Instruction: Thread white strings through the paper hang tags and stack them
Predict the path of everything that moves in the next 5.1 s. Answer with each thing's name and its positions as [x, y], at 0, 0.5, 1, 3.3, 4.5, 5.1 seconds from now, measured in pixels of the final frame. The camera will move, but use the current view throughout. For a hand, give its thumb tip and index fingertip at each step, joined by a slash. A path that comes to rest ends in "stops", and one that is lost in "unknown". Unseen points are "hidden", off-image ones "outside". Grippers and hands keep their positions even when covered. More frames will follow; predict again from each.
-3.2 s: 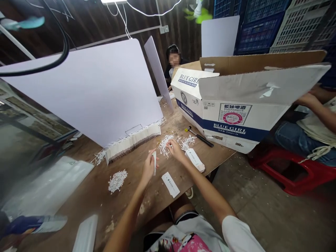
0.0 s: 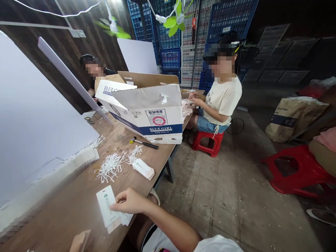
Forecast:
white hang tag with peach backing card: [108, 206] [114, 203] [120, 198] [123, 188] outside outside
stack of peach paper tags: hidden hidden [80, 245] outside stops
white tag string: hidden hidden hidden hidden [79, 250] outside
right hand: [109, 211]/[117, 210] [116, 208]/[122, 209] [117, 205]/[121, 209] [120, 191]/[124, 196] [69, 246]/[83, 231] outside/[75, 248]

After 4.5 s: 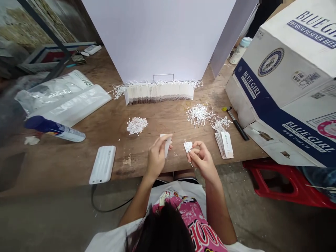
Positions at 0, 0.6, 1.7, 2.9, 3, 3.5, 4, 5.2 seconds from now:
white hang tag with peach backing card: [166, 144] [171, 145] [171, 149] [175, 152] [176, 152] [180, 155] stops
white tag string: [190, 157] [186, 156] [185, 151] [181, 147] [180, 147] [184, 149] [187, 151] [203, 147]
left hand: [166, 141]/[171, 135] [182, 155]/[184, 153] [179, 149]/[184, 149] [178, 153]/[175, 145] [179, 153]/[176, 148] [184, 156]/[183, 152] [186, 157]/[183, 152] [185, 157]/[188, 154]
right hand: [190, 150]/[193, 148] [188, 156]/[192, 156] [189, 164]/[185, 156] [183, 146]/[181, 148] [183, 147]/[180, 150] [186, 149]/[185, 151] [189, 152]/[187, 154] [210, 143]/[210, 142]

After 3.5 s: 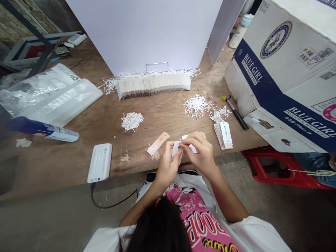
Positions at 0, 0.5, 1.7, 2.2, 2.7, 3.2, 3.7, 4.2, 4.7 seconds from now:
white hang tag with peach backing card: [177, 150] [178, 153] [178, 151] [179, 149] [181, 152] [178, 150] [179, 155] [182, 156] [184, 157]
white tag string: [180, 143] [184, 145] [199, 141] [195, 138] [197, 136] [183, 161] [193, 154] [195, 156] [189, 155]
left hand: [181, 150]/[179, 147] [183, 151]/[180, 146] [182, 151]/[185, 148] [178, 149]/[188, 144] [186, 152]/[189, 148] [182, 150]/[182, 149] [183, 156]/[182, 150] [184, 159]/[184, 147] [187, 156]/[185, 143]
right hand: [183, 143]/[181, 146] [186, 146]/[184, 148] [207, 135]/[206, 135] [202, 141]/[201, 138] [205, 132]/[207, 128] [187, 165]/[187, 165] [188, 155]/[187, 154] [189, 156]/[188, 156] [192, 163]/[188, 156]

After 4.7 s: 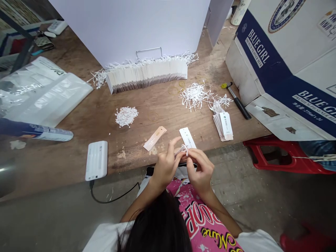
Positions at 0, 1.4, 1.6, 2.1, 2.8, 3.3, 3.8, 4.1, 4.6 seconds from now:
white hang tag with peach backing card: [180, 152] [230, 128] [228, 123] stops
white tag string: [185, 150] [234, 108] [227, 104] [222, 104] hidden hidden hidden hidden hidden
peach paper hang tag: hidden hidden hidden hidden [157, 135] [157, 135] [155, 134] [154, 142] [165, 147]
white tag string: hidden hidden hidden hidden hidden hidden hidden [196, 87] [197, 121]
left hand: [183, 152]/[181, 138] [233, 139]/[232, 144] [234, 135]/[235, 142] [197, 141]/[197, 144] [155, 136]/[154, 135] [155, 137]/[153, 136] [152, 137]/[152, 136] [155, 139]/[151, 134] [166, 144]/[161, 135]
right hand: [188, 159]/[184, 152] [232, 99]/[237, 103] [225, 98]/[229, 100] [217, 95]/[215, 94] [185, 102]/[184, 102] [185, 102]/[185, 103] [188, 103]/[188, 105] [195, 82]/[192, 82] [206, 130]/[205, 121]

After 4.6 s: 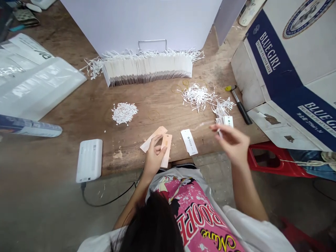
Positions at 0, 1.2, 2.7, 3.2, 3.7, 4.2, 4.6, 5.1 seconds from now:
peach paper hang tag: [166, 150] [185, 143] [195, 146] [189, 156] [190, 159] [187, 156] [183, 155] [182, 160]
white printed hang tag: [189, 141] [179, 148] [188, 154] [186, 153] [188, 157] [185, 154] [180, 154] [181, 160]
white tag string: [204, 125] [198, 145] [210, 163] [198, 152] [198, 154] [196, 157] [199, 147] [202, 149]
left hand: [168, 146]/[162, 136] [183, 145]/[176, 137] [192, 158]/[194, 146] [188, 158]/[188, 150] [191, 161]/[193, 158] [185, 158]/[188, 153] [184, 157]/[183, 145] [189, 161]/[187, 160]
right hand: [213, 136]/[213, 126] [193, 172]/[190, 168] [226, 145]/[222, 150] [196, 153]/[197, 157] [198, 153]/[199, 147] [201, 152]/[200, 153] [216, 145]/[214, 144] [217, 142]/[217, 138]

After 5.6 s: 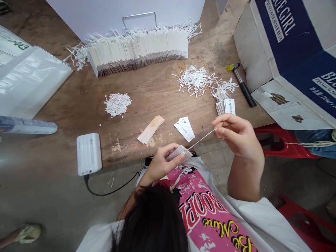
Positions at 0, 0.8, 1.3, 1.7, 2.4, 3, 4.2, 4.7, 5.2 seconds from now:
peach paper hang tag: [180, 155] [175, 153] [170, 148] [166, 146] [175, 154] hidden [220, 137] [229, 135] [235, 119]
white printed hang tag: [179, 154] [174, 151] [169, 147] [165, 145] [175, 153] [181, 152] [221, 133] [231, 129] [234, 115]
white tag string: [202, 139] [200, 137] [199, 140] [185, 152] [194, 144] [193, 147] [240, 119] [247, 102] [233, 88]
left hand: [185, 156]/[184, 156] [180, 150]/[179, 150] [174, 146]/[174, 146] [171, 143]/[171, 142] [183, 150]/[184, 149] [184, 149]/[188, 144] [227, 130]/[225, 129] [232, 130]/[229, 131] [238, 127]/[235, 133]
right hand: [215, 130]/[213, 125] [218, 130]/[215, 129] [214, 139]/[215, 138] [195, 167]/[194, 167] [188, 148]/[188, 147] [187, 150]/[188, 148] [248, 114]/[245, 115] [248, 93]/[251, 97] [231, 76]/[236, 82]

